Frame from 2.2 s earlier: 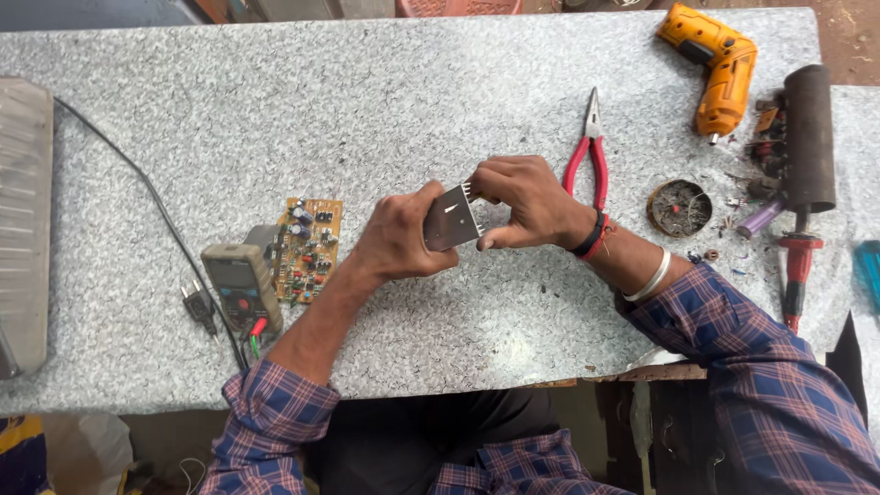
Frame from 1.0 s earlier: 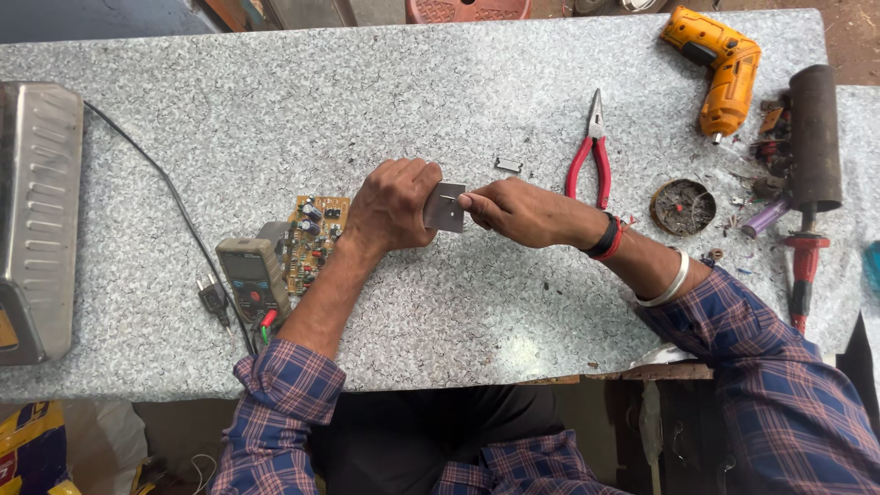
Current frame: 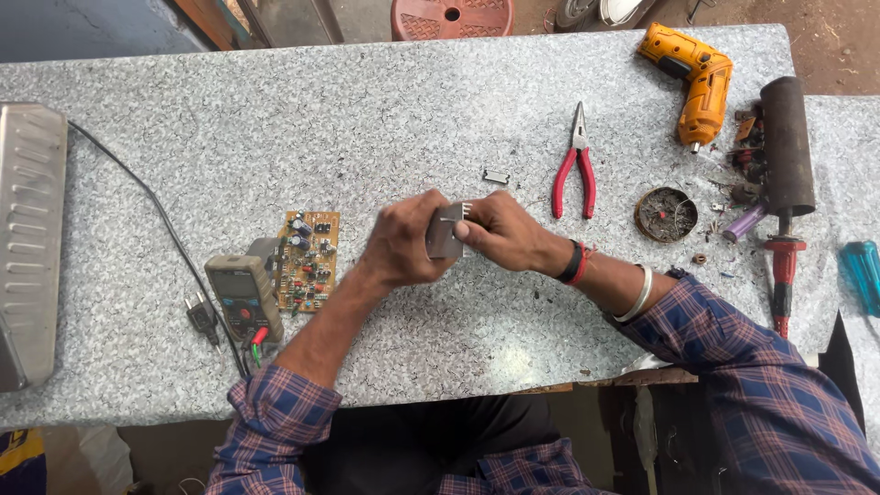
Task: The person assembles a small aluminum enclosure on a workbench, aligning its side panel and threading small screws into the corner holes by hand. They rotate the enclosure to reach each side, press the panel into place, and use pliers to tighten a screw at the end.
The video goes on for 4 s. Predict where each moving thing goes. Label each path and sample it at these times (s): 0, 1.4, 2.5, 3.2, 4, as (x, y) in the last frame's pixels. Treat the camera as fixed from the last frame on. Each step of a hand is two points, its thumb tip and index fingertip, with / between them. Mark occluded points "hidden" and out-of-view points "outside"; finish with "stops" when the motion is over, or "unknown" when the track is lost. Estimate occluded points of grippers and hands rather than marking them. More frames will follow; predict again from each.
finned aluminum enclosure (heat sink): (445, 231) (432, 214) (437, 203) (433, 199) (430, 191)
small yellow screwdriver: hidden (467, 246) (451, 234) (444, 227) (439, 211)
left hand: (451, 235)/(441, 214) (451, 235)/(458, 202) (438, 200)/(460, 185) (447, 201)/(461, 185) (439, 190)/(452, 175)
right hand: (460, 229)/(472, 242) (463, 278)/(432, 210) (448, 278)/(440, 200) (439, 265)/(445, 209) (433, 247)/(449, 214)

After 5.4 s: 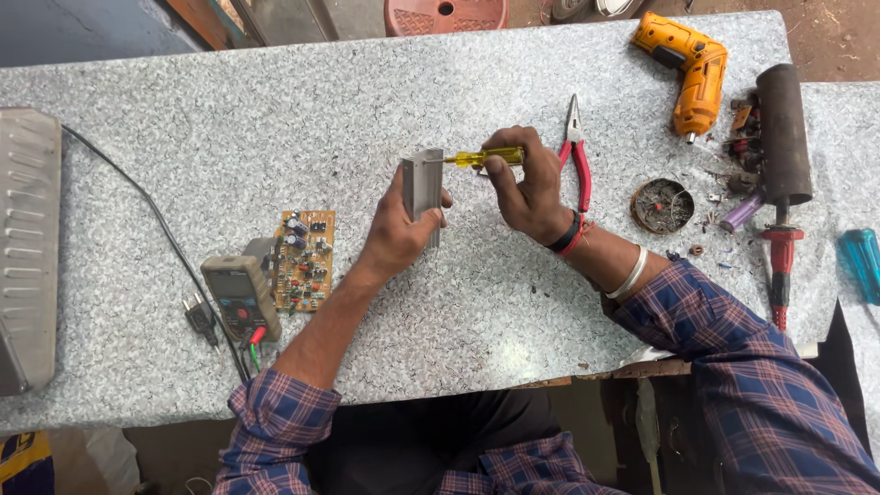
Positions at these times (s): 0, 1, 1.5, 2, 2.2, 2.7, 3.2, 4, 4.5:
finned aluminum enclosure (heat sink): (424, 197) (459, 235) (469, 240) (446, 216) (425, 210) (399, 195) (396, 196) (402, 225) (411, 231)
small yellow screwdriver: (477, 158) (513, 171) (518, 164) (511, 173) (515, 161) (474, 214) (475, 225) stops
left hand: (438, 212)/(432, 164) (451, 259)/(473, 243) (457, 266)/(483, 241) (446, 216)/(461, 191) (426, 205)/(446, 185) (401, 171)/(405, 174) (401, 189)/(393, 159) (408, 177)/(409, 176) (439, 235)/(409, 160)
right hand: (492, 153)/(495, 144) (497, 152)/(476, 173) (498, 146)/(495, 169) (508, 152)/(475, 165) (531, 135)/(486, 154) (459, 232)/(485, 213) (476, 177)/(488, 164) (481, 174)/(489, 162) (538, 160)/(582, 129)

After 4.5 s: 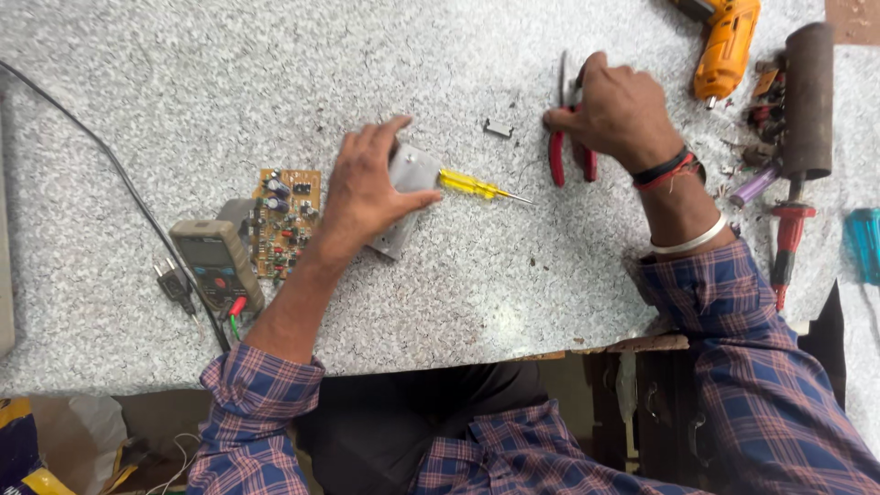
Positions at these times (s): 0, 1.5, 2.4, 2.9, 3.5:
finned aluminum enclosure (heat sink): (406, 197) (414, 175) stops
red-handled needle-nose pliers: (569, 118) (506, 123) (487, 137) (485, 149) (478, 157)
left hand: (435, 201)/(404, 117) (430, 214)/(396, 91) (431, 215)/(405, 94) stops
right hand: (546, 122)/(597, 88) (508, 147)/(489, 109) (494, 160)/(474, 130) (491, 164)/(456, 142) (484, 172)/(450, 157)

